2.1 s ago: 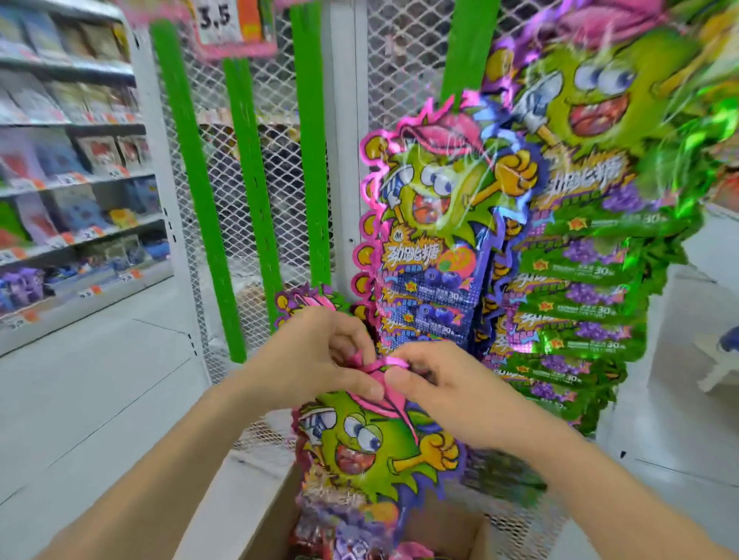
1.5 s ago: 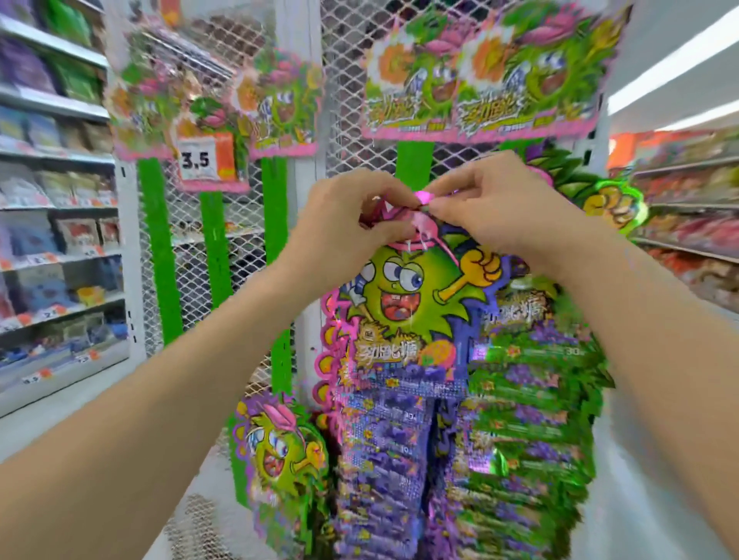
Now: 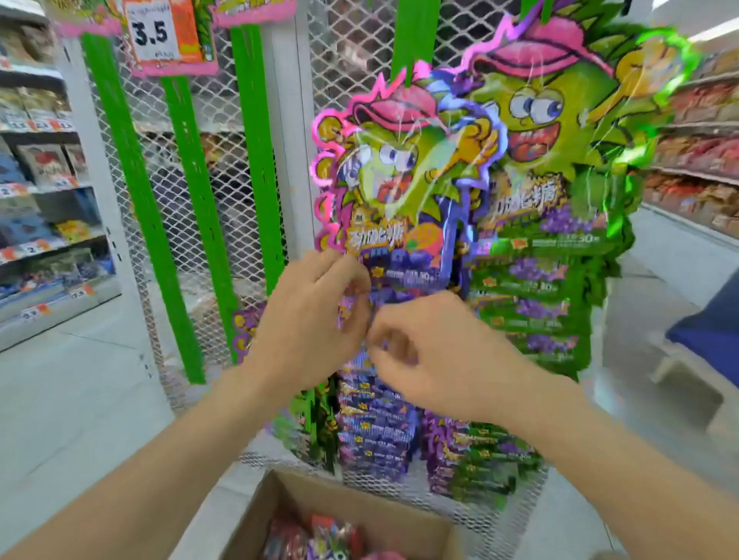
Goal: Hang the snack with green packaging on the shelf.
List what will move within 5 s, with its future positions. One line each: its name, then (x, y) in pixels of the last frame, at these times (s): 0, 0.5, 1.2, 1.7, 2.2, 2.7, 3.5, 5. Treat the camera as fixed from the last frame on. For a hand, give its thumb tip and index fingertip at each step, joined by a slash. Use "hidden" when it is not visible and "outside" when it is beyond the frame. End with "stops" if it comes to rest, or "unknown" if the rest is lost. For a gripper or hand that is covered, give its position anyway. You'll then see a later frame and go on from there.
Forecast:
green cartoon candy packet: hidden hidden hidden hidden outside outside (335, 451) (338, 364)
left hand: (358, 300)/(361, 289) outside outside outside outside (327, 499)/(332, 497) (289, 357)/(292, 341) (255, 271)/(246, 308)
right hand: (373, 350)/(375, 353) outside outside outside outside (368, 536)/(376, 509) (325, 421)/(321, 403) (274, 292)/(270, 283)

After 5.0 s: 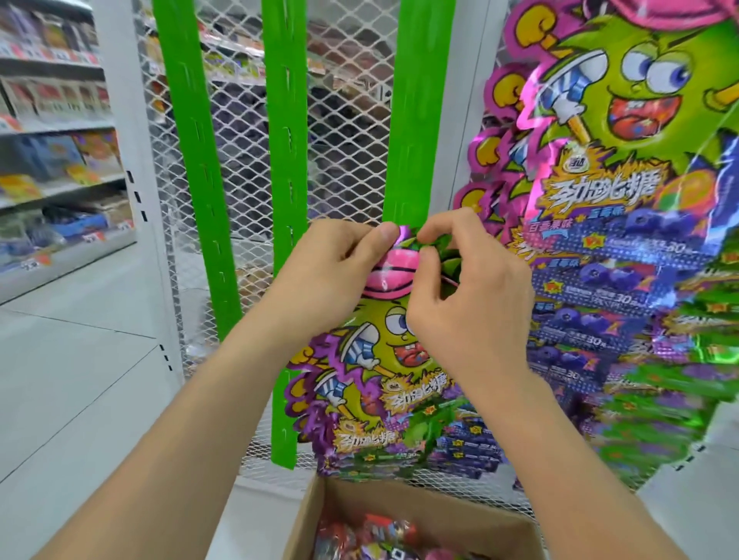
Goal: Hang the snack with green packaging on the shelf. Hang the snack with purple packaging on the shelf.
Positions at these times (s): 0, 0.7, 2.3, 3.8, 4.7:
green cartoon candy packet: (398, 341) (395, 352) (385, 346) (378, 338) (378, 338)
left hand: (396, 223)/(365, 274) (391, 232)/(380, 278) (359, 219)/(375, 265) outside outside
right hand: (428, 253)/(425, 240) (430, 259)/(431, 240) (420, 252)/(420, 233) outside outside

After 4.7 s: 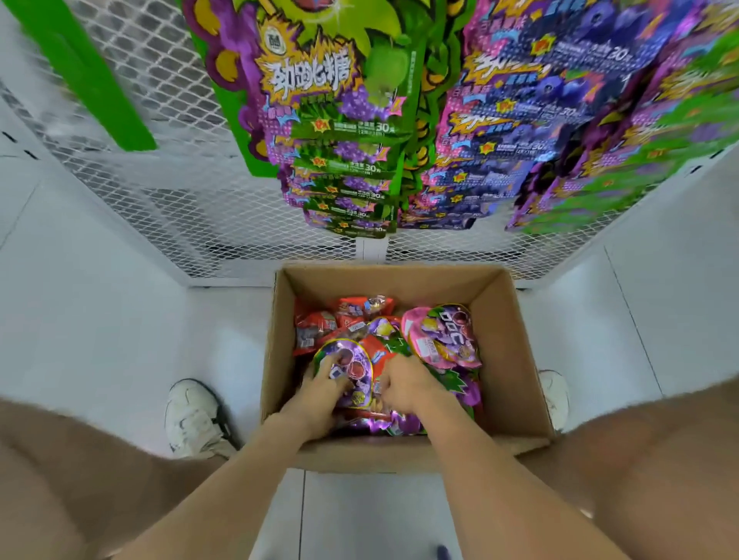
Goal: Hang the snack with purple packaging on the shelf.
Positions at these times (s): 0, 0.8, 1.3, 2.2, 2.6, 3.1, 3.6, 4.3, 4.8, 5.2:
purple grape gummy pouch: (349, 372) (331, 356) (285, 223) (197, 192) (222, 244) (154, 240) (167, 309) (118, 254) (118, 272) (101, 279)
small red snack packet: (379, 356) (341, 345) (318, 338) stops
green plastic hanging strip: (87, 75) (87, 75) (87, 75) (87, 75) (87, 75) outside outside outside outside outside
left hand: (341, 408)/(353, 378) (322, 343)/(307, 344) (212, 177)/(235, 190) (121, 135)/(129, 149) (111, 76)/(19, 59) (115, 142)/(128, 155) (108, 170)/(138, 195) (130, 224)/(145, 199) (136, 229)/(162, 191) (124, 238)/(168, 199)
right hand: (393, 396)/(392, 397) (320, 308)/(340, 322) (324, 190)/(343, 207) (202, 133)/(199, 131) (207, 198)/(220, 180) (149, 181)/(182, 195) (171, 244)/(235, 246) (132, 168)/(200, 205) (166, 189)/(230, 218) (153, 185)/(235, 217)

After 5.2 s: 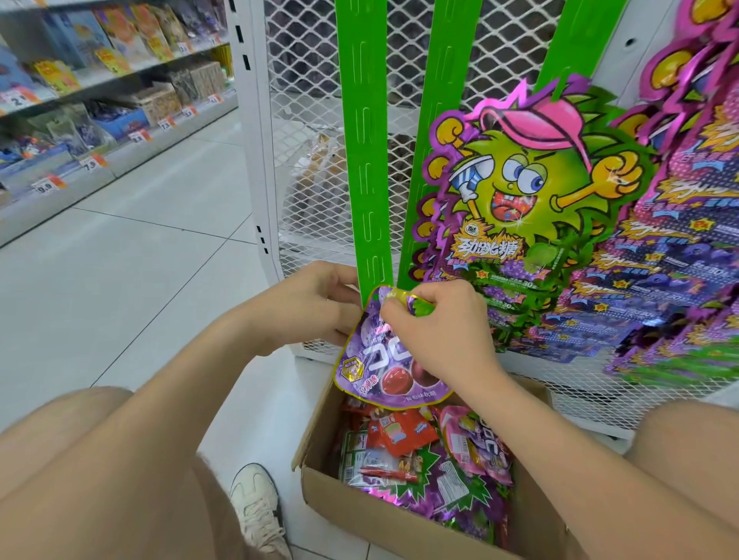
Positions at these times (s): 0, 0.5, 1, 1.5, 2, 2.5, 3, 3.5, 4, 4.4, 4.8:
purple grape gummy pouch: (389, 352) (393, 355) (389, 374) (383, 290) stops
green cartoon candy packet: (445, 485) (445, 485) (445, 485) (445, 485) (445, 485) (429, 470) (456, 444) (514, 330) (545, 196) (552, 163) (539, 177)
small red snack packet: (404, 430) (404, 430) (404, 430) (404, 430) (404, 430) (406, 426) (430, 432) (498, 450) stops
green plastic hanging strip: (366, 144) (371, 142) (372, 153) outside stops
left hand: (360, 324)/(388, 305) (371, 296)/(386, 305) (368, 295)/(373, 300) (350, 350)/(321, 325) (398, 485)/(390, 434) (395, 475)/(396, 443) (422, 360)/(446, 401) (464, 317)/(465, 320) (585, 97)/(574, 88) outside outside/(591, 12)
right hand: (392, 298)/(430, 325) (391, 290)/(417, 324) (386, 312)/(422, 348) (434, 378)/(427, 376) (466, 533)/(482, 464) (466, 464)/(473, 470) (485, 409)/(526, 418) (600, 302)/(612, 336) (669, 63)/(669, 89) (654, 27)/(663, 12) (656, 62)/(650, 2)

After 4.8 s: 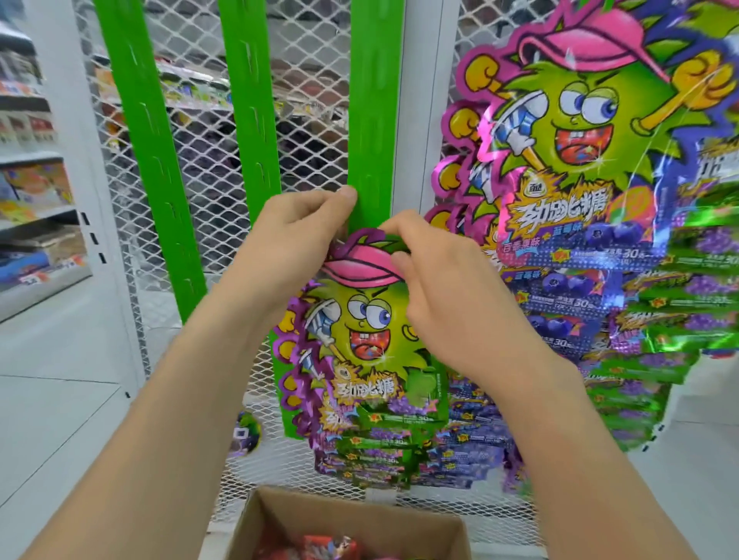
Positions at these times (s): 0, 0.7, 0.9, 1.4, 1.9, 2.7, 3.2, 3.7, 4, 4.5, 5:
green cartoon candy packet: (369, 335) (382, 321) (380, 331) (358, 312) (358, 312) (358, 312) (358, 312) (358, 312) (358, 312) (358, 312) hidden
green cartoon candy packet: hidden hidden hidden hidden outside outside (385, 540) (328, 513) (340, 517) (364, 410) (367, 315)
left hand: (350, 189)/(349, 241) (376, 204)/(382, 244) (359, 226)/(367, 261) (339, 332)/(343, 316) outside outside (354, 470)/(349, 451) (358, 480)/(359, 451) (333, 474)/(343, 461) (334, 286)/(333, 257) (361, 153)/(358, 184)
right hand: (401, 270)/(381, 238) (395, 227)/(387, 211) (392, 242)/(387, 227) (385, 362)/(373, 355) outside outside (394, 511)/(408, 469) (337, 549)/(336, 453) (377, 450)/(375, 433) (366, 354)/(375, 353) (376, 220)/(383, 183)

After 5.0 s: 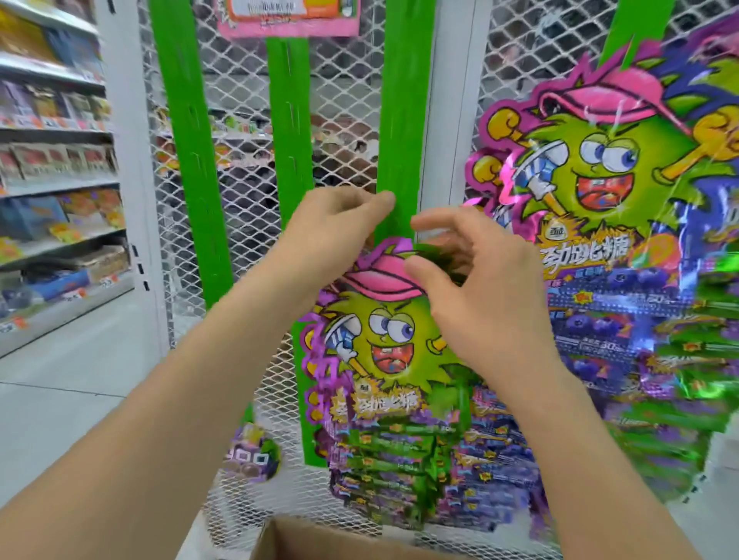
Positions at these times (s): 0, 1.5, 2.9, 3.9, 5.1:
green cartoon candy packet: (390, 346) (400, 336) (412, 323) (373, 299) (373, 299)
left hand: (390, 197)/(386, 225) (387, 191)/(374, 234) (403, 194)/(408, 232) outside outside
right hand: (404, 261)/(411, 228) (416, 234)/(419, 230) (430, 189)/(445, 178) outside outside

